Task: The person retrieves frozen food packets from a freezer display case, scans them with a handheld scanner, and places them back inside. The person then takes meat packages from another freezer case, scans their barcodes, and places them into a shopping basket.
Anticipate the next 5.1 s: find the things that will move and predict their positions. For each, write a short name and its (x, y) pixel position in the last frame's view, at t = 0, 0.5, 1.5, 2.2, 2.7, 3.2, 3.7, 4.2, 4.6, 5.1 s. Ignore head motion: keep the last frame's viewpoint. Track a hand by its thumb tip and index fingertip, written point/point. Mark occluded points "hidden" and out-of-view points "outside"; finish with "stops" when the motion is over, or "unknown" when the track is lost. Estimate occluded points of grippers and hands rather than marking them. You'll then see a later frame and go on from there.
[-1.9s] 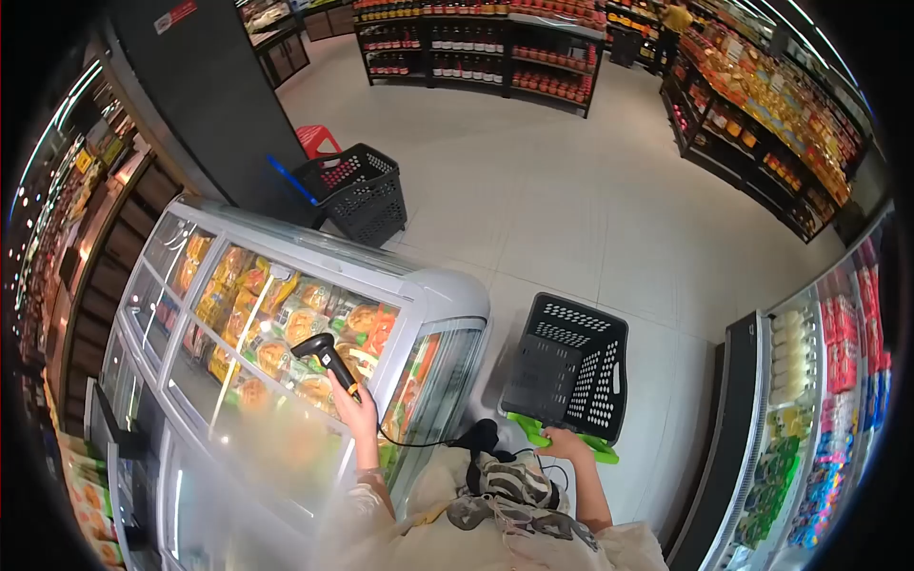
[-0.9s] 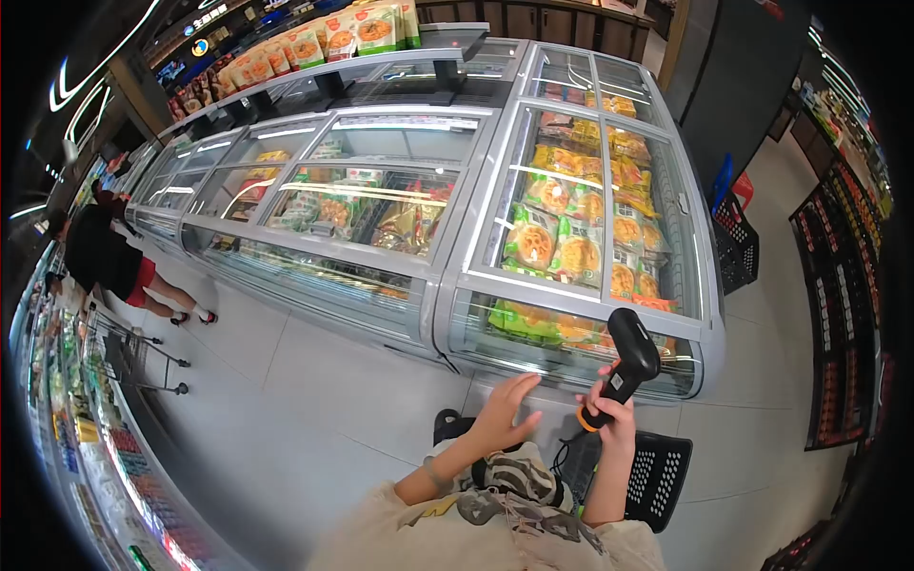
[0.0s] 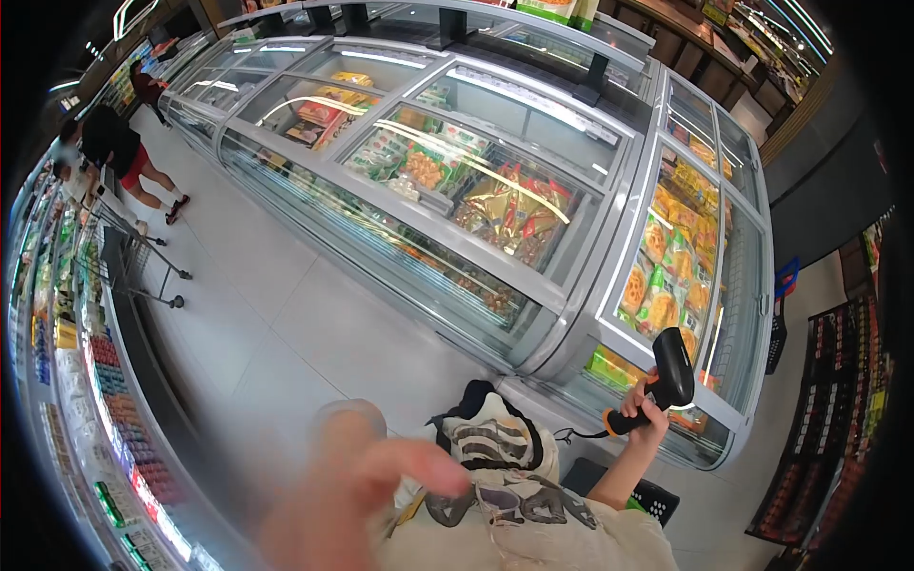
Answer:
black handheld barcode scanner: (663, 380) (625, 310) (561, 492) (649, 555) (640, 553) (586, 539) (515, 511) (481, 516) (431, 509) (412, 461)
black shopping basket with green handle: (638, 500) (638, 500) (638, 500) (618, 514) (611, 515) (608, 503) (556, 495) (512, 472) (487, 460) (462, 442)
left hand: outside (248, 408)/(266, 446) (416, 206)/(428, 190) (441, 242)/(439, 213) (423, 259)/(416, 228) (346, 268)/(333, 241) (282, 192)/(278, 172) (319, 188)/(320, 170) (383, 192)/(393, 179) (418, 194)/(427, 184)
right hand: (647, 403)/(653, 369) (611, 338)/(608, 307) (546, 470)/(556, 486) (641, 548)/(649, 559) (636, 542)/(640, 549) (614, 524)/(617, 540) (510, 494)/(518, 508) (476, 500)/(483, 511) (430, 487)/(436, 496) (399, 448)/(415, 464)

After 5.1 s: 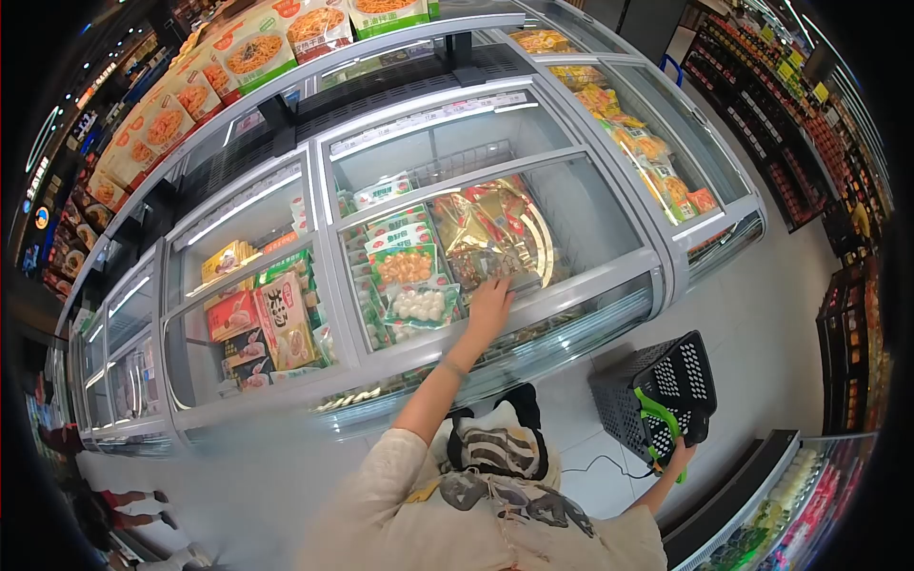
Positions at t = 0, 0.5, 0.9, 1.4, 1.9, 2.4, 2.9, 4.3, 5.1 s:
black handheld barcode scanner: (691, 431) (656, 462) (644, 473) (644, 472) (665, 418) (657, 373) (617, 281) (516, 284) (415, 360)
black shopping basket with green handle: (656, 395) (635, 408) (628, 402) (628, 403) (630, 396) stops
sliding glass freezer lid: (488, 244) (487, 232) (466, 169) (458, 160) (439, 153) stops
green and white packet of white cuttlefish balls: (420, 305) (420, 305) (420, 305) (420, 305) (422, 296) (421, 293) (416, 236) (363, 317) (397, 296)
left hand: (512, 296)/(509, 280) (513, 277)/(506, 267) (475, 193)/(470, 186) (461, 170)/(454, 163) (435, 330)/(446, 305) (441, 311)/(447, 293) (394, 252)/(388, 238) (376, 388)/(345, 343) (402, 354)/(396, 329)
right hand: (680, 437)/(689, 431) (641, 470)/(648, 462) (628, 482)/(637, 474) (628, 481)/(636, 473) (644, 433)/(660, 417) (633, 388)/(650, 368) (606, 303)/(604, 279) (471, 325)/(492, 280) (414, 410)/(408, 398)

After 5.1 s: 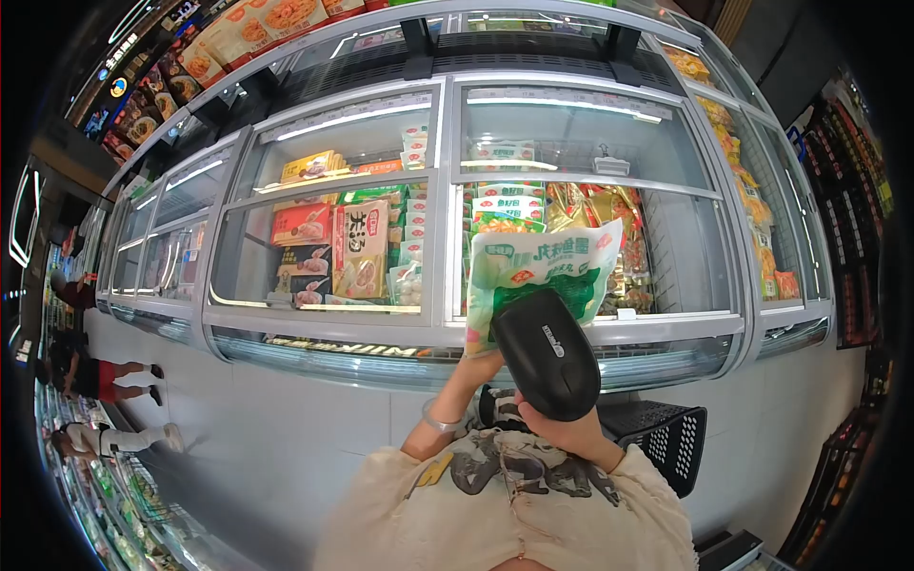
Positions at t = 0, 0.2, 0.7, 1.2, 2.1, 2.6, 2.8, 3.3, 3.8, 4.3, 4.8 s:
black handheld barcode scanner: (546, 357) (556, 353) (610, 349) (670, 315) (654, 270) (688, 295) (708, 302) (660, 311) (634, 315) (666, 312) (662, 293)
green and white packet of white cuttlefish balls: (543, 280) (545, 282) (527, 274) (534, 288) (541, 259) (575, 288) (587, 313) (550, 350) (484, 342) (525, 239) (516, 265)
left hand: (519, 339)/(522, 312) (521, 337)/(522, 310) (504, 326)/(498, 301) (485, 342)/(481, 298) (553, 314)/(570, 298) (563, 339)/(583, 320) (500, 329)/(474, 273) (492, 375)/(502, 339) (439, 373)/(430, 341) (516, 244)/(515, 231) (502, 257)/(504, 265)
right hand: (525, 408)/(523, 394) (529, 403)/(527, 390) (568, 391)/(574, 359) (619, 338)/(638, 309) (595, 285)/(624, 262) (648, 315)/(649, 287) (669, 333)/(655, 300) (627, 344)/(629, 315) (612, 338)/(623, 309) (648, 327)/(659, 303) (647, 306)/(655, 290)

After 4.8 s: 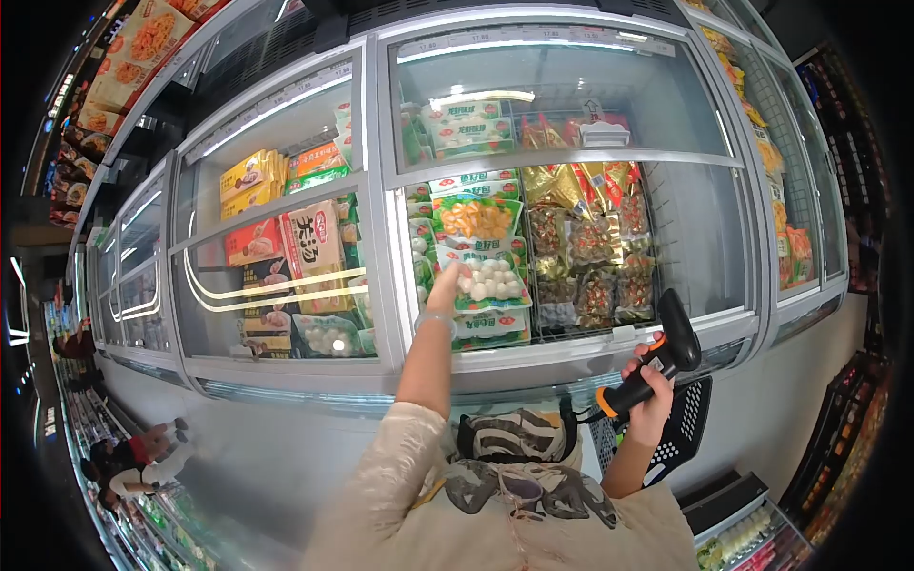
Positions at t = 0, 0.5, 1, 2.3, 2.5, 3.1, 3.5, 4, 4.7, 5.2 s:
black handheld barcode scanner: (668, 347) (655, 316) (637, 300) (646, 386) (666, 400) (605, 412) (604, 408) (606, 408) (602, 404) (595, 410)
green and white packet of orange fish roe balls: (476, 216) (479, 213) (476, 227) (471, 365) (459, 393) (430, 443) (437, 447) (433, 447) (429, 456) (419, 465)
left hand: (467, 272)/(471, 276) (467, 228)/(456, 206) (478, 221)/(479, 210) (458, 431)/(466, 443) (436, 436)/(442, 448) (392, 458)/(393, 478) (397, 465)/(399, 484) (396, 463)/(395, 481) (394, 471)/(394, 490) (387, 472)/(381, 488)
right hand: (647, 369)/(660, 335) (634, 342)/(646, 305) (616, 326)/(627, 291) (594, 418)/(615, 378) (630, 445)/(639, 401) (611, 464)/(597, 438) (609, 460)/(595, 433) (613, 457)/(596, 426) stops

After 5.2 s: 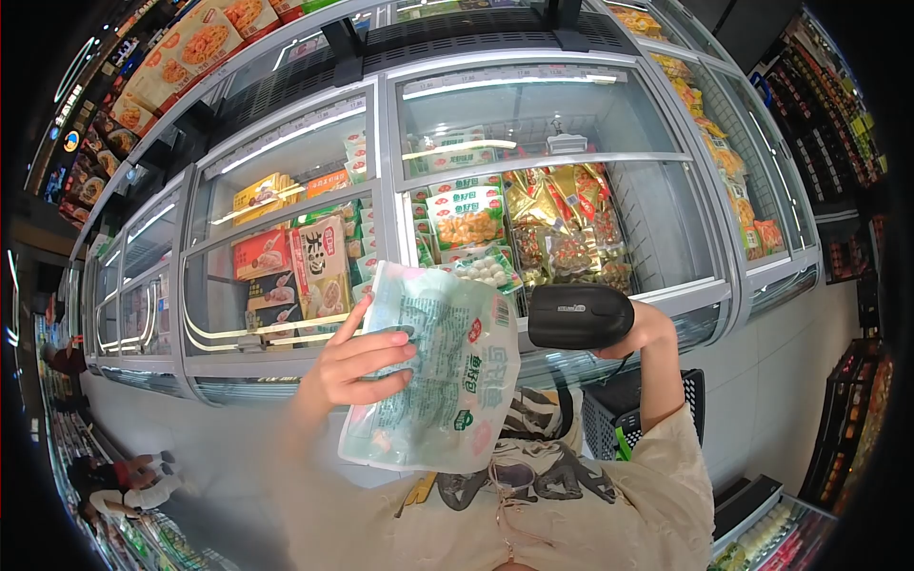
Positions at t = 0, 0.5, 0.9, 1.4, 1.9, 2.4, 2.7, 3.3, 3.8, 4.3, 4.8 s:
black handheld barcode scanner: (581, 318) (605, 313) (618, 305) (619, 275) (636, 281) (644, 298) (649, 301) (664, 290) (674, 291) (661, 283) (642, 289)
green and white packet of orange fish roe balls: (433, 368) (445, 288) (499, 226) (469, 224) stops
green and white packet of stuffed fish balls: hidden hidden (485, 315) (485, 315) (485, 315) (485, 315) (485, 315) (485, 315) (487, 284) (503, 270) (535, 244)
left hand: (403, 371)/(399, 376) (416, 299)/(419, 286) (491, 240)/(488, 224) (467, 228)/(470, 223) (468, 243)/(469, 239) (476, 297)/(486, 279) (472, 308)/(497, 271) (498, 324)/(498, 308) (492, 287)/(491, 284) (514, 242)/(510, 242) (457, 251)/(465, 248)
right hand: (605, 358)/(581, 334) (613, 364)/(601, 337) (618, 349)/(607, 316) (616, 309)/(609, 293) (630, 314)/(621, 289) (629, 324)/(630, 297) (632, 324)/(633, 300) (644, 313)/(646, 289) (655, 317)/(661, 287) (637, 309)/(645, 294) (607, 309)/(618, 291)

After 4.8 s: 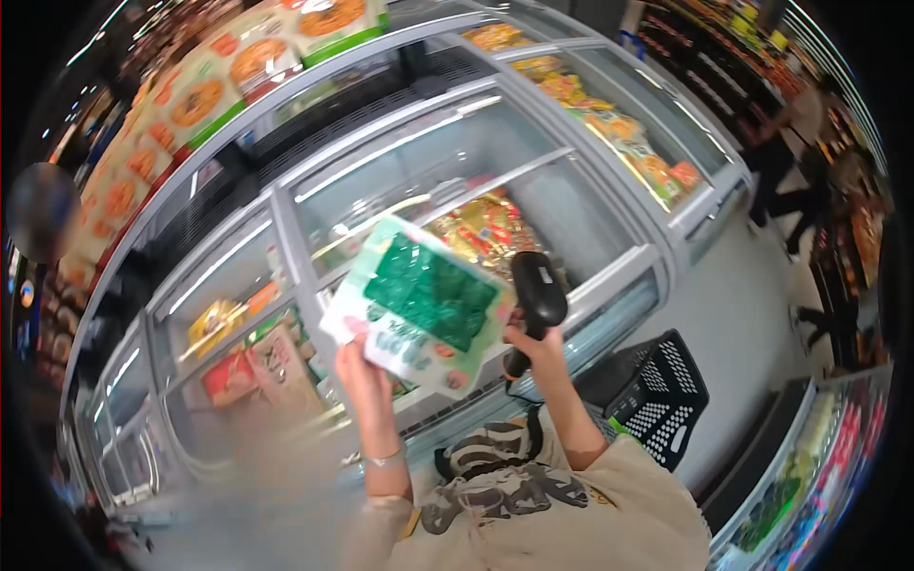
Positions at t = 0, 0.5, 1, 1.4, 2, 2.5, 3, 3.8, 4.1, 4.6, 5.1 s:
black handheld barcode scanner: (537, 300) (527, 290) (506, 270) (505, 282) (503, 360) (479, 387) (515, 359) (534, 308) (503, 303) (534, 311) (625, 293)
green and white packet of stuffed fish balls: (420, 303) (409, 334) (408, 348) (382, 351) (359, 337) (348, 342) (338, 347) (413, 340) stops
left hand: (356, 333)/(363, 329) (368, 390)/(358, 364) (385, 400)/(386, 371) (364, 404)/(374, 374) (350, 390)/(349, 364) (349, 391)/(340, 363) (341, 381)/(338, 369) (427, 341)/(417, 327) (424, 333)/(422, 328) (368, 285)/(348, 252) (371, 279)/(346, 244)
right hand: (508, 332)/(515, 311) (492, 330)/(506, 288) (476, 315)/(490, 276) (481, 326)/(481, 296) (491, 410)/(481, 377) (480, 436)/(466, 408) (505, 405)/(497, 372) (521, 342)/(523, 314) (492, 335)/(492, 307) (521, 348)/(523, 316) (609, 319)/(612, 295)

